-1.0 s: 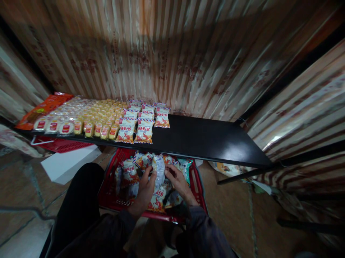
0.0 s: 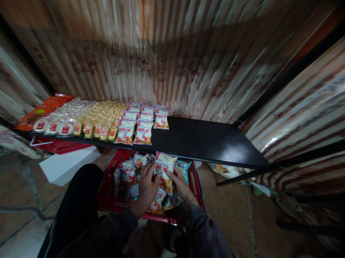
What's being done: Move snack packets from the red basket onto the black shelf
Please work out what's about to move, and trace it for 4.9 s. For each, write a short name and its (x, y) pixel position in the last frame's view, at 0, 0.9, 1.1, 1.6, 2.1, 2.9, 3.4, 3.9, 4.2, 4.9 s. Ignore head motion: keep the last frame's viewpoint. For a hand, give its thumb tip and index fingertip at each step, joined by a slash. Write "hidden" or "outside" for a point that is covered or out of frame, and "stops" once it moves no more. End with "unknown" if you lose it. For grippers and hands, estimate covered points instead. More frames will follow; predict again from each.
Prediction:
white shrimp snack packet with striped edges: (165, 171) (163, 164) (164, 163) (165, 158) (165, 149) (168, 137) (167, 130) (165, 124) stops
left hand: (157, 174)/(158, 165) (160, 168)/(159, 164) (160, 166)/(159, 162) (160, 159)/(159, 154) (158, 151)/(158, 147) (164, 147)/(161, 135) (165, 143)/(164, 131) (164, 137)/(162, 126) stops
right hand: (167, 171)/(164, 164) (167, 166)/(165, 161) (167, 165)/(165, 162) (171, 160)/(168, 160) (170, 154)/(169, 151) (170, 142)/(170, 139) (170, 135)/(169, 135) (168, 130)/(167, 129) (167, 129)/(166, 128) (171, 120)/(167, 120)

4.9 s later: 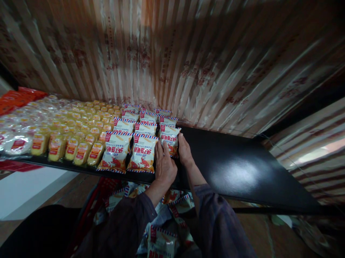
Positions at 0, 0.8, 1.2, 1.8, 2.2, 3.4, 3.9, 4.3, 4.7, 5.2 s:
white shrimp snack packet with striped edges: (182, 205) (182, 205) (182, 205) (182, 205) (182, 205) (166, 191) (165, 196) (173, 195) (173, 197) (166, 202)
left hand: (169, 159)/(165, 141) (168, 159)/(164, 141) (169, 159)/(164, 141) (174, 155)/(167, 142) (174, 180)/(175, 168) (169, 242)/(170, 214) (164, 241)/(157, 214) (179, 252)/(168, 218) (187, 257)/(171, 219) (174, 238)/(167, 219)
right hand: (182, 134)/(174, 132) (177, 134)/(171, 134) (178, 137)/(175, 133) (179, 150)/(178, 145) (177, 175)/(176, 162) (179, 221)/(179, 205) (184, 230)/(178, 210) (202, 233)/(194, 209) (206, 233)/(191, 220) (191, 229)/(176, 208)

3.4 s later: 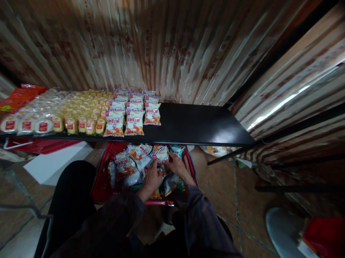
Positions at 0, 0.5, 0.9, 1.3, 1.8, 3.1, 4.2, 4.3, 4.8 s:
white shrimp snack packet with striped edges: (160, 156) (158, 157) (164, 155) (164, 156) (160, 160) (160, 161) (152, 158) stops
left hand: (158, 171)/(159, 158) (152, 165)/(148, 154) (158, 162)/(153, 151) (163, 164)/(155, 153) (157, 159)/(154, 154) (157, 160)/(155, 159) (151, 158)/(150, 158) stops
right hand: (164, 161)/(165, 154) (162, 155)/(161, 151) (171, 152)/(169, 147) (172, 151)/(167, 151) (166, 153)/(160, 150) (165, 152)/(160, 156) (158, 156)/(156, 158) (158, 156)/(156, 159) (159, 156)/(156, 153)

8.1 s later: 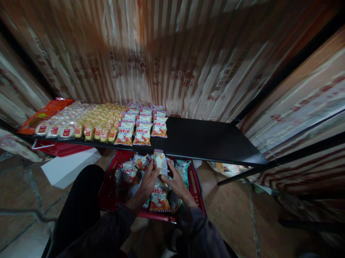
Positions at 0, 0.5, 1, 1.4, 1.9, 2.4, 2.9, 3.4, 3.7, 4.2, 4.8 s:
white shrimp snack packet with striped edges: (160, 163) (163, 163) (160, 163) (160, 164) (158, 159) (162, 155) (165, 150) (165, 142) (165, 139) (165, 135) (163, 132)
left hand: (160, 168)/(155, 160) (157, 168)/(153, 162) (156, 166)/(154, 163) (156, 166)/(153, 164) (154, 158)/(151, 157) (155, 156)/(155, 155) (154, 154)/(155, 150) (157, 154)/(156, 145) (159, 153)/(158, 143) (161, 153)/(161, 142) (160, 150)/(160, 139)
right hand: (161, 175)/(163, 159) (164, 172)/(163, 160) (165, 166)/(161, 160) (164, 162)/(159, 162) (161, 161)/(160, 156) (165, 158)/(163, 156) (167, 154)/(167, 152) (167, 145)/(167, 144) (168, 142)/(167, 141) (169, 137)/(167, 138) (166, 135)/(165, 135)

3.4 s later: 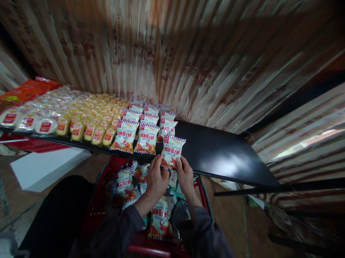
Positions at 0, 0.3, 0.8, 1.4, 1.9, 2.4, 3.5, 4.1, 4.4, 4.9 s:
white shrimp snack packet with striped edges: (172, 152) (173, 148) (173, 142) (170, 139) (168, 138) (170, 138) (167, 141) stops
left hand: (164, 169)/(163, 156) (166, 167)/(166, 154) (168, 167)/(169, 152) (167, 163)/(168, 149) (167, 162)/(169, 147) (167, 150)/(169, 137) (186, 195)/(193, 185) (182, 228)/(186, 228) (186, 204)/(192, 203) (175, 195)/(178, 196)
right hand: (177, 158)/(175, 154) (178, 154)/(175, 151) (179, 148)/(175, 147) (176, 145)/(172, 142) (174, 145)/(172, 141) (174, 135)/(173, 130) (205, 150)/(190, 145) (194, 207)/(186, 198) (189, 176)/(181, 173) (177, 167)/(172, 169)

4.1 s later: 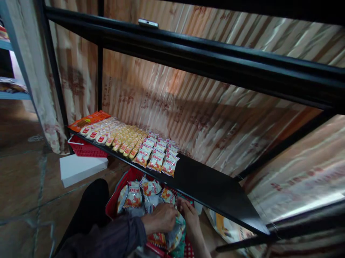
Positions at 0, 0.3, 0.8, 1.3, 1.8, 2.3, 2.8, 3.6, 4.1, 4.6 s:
white shrimp snack packet with striped edges: (157, 238) (157, 238) (157, 238) (157, 238) (157, 238) (152, 223) (159, 201) (159, 203) (158, 201) (164, 199)
left hand: (173, 219)/(176, 221) (178, 210)/(182, 211) (171, 200)/(173, 202) (150, 248)/(152, 245) (150, 234)/(152, 236) (155, 221)/(153, 205) (162, 192)/(159, 191) (159, 185)/(158, 192) (160, 184)/(158, 192) (162, 192)/(160, 198)
right hand: (180, 199)/(178, 199) (181, 185)/(177, 185) (174, 179)/(171, 183) (165, 225)/(161, 223) (159, 229)/(158, 226) (156, 218)/(159, 208) (168, 196)/(168, 192) (164, 193)/(163, 193) (168, 193)/(163, 195) (172, 194)/(167, 193)

